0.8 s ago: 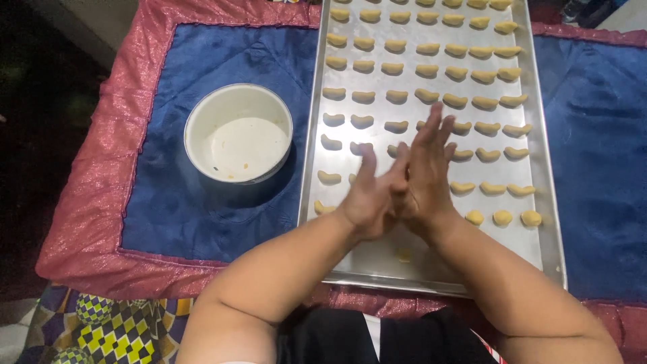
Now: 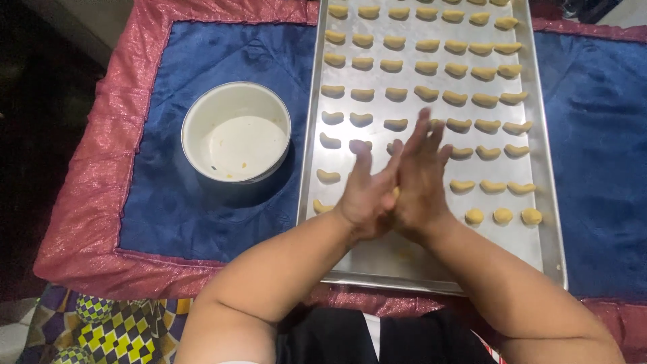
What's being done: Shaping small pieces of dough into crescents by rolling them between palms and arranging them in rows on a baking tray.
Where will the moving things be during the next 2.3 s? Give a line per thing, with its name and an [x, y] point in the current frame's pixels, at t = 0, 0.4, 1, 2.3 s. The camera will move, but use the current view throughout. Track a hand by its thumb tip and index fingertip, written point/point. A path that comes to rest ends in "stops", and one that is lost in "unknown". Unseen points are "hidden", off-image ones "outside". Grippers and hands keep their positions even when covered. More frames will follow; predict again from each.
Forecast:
small yellow dough piece: [396, 192] [394, 193] hidden [378, 203]
left hand: [342, 143]/[408, 136] [334, 146]/[393, 139] [356, 160]/[411, 135] [351, 150]/[408, 132]
right hand: [378, 208]/[419, 124] [371, 211]/[410, 129] [362, 260]/[403, 149] [388, 204]/[419, 116]

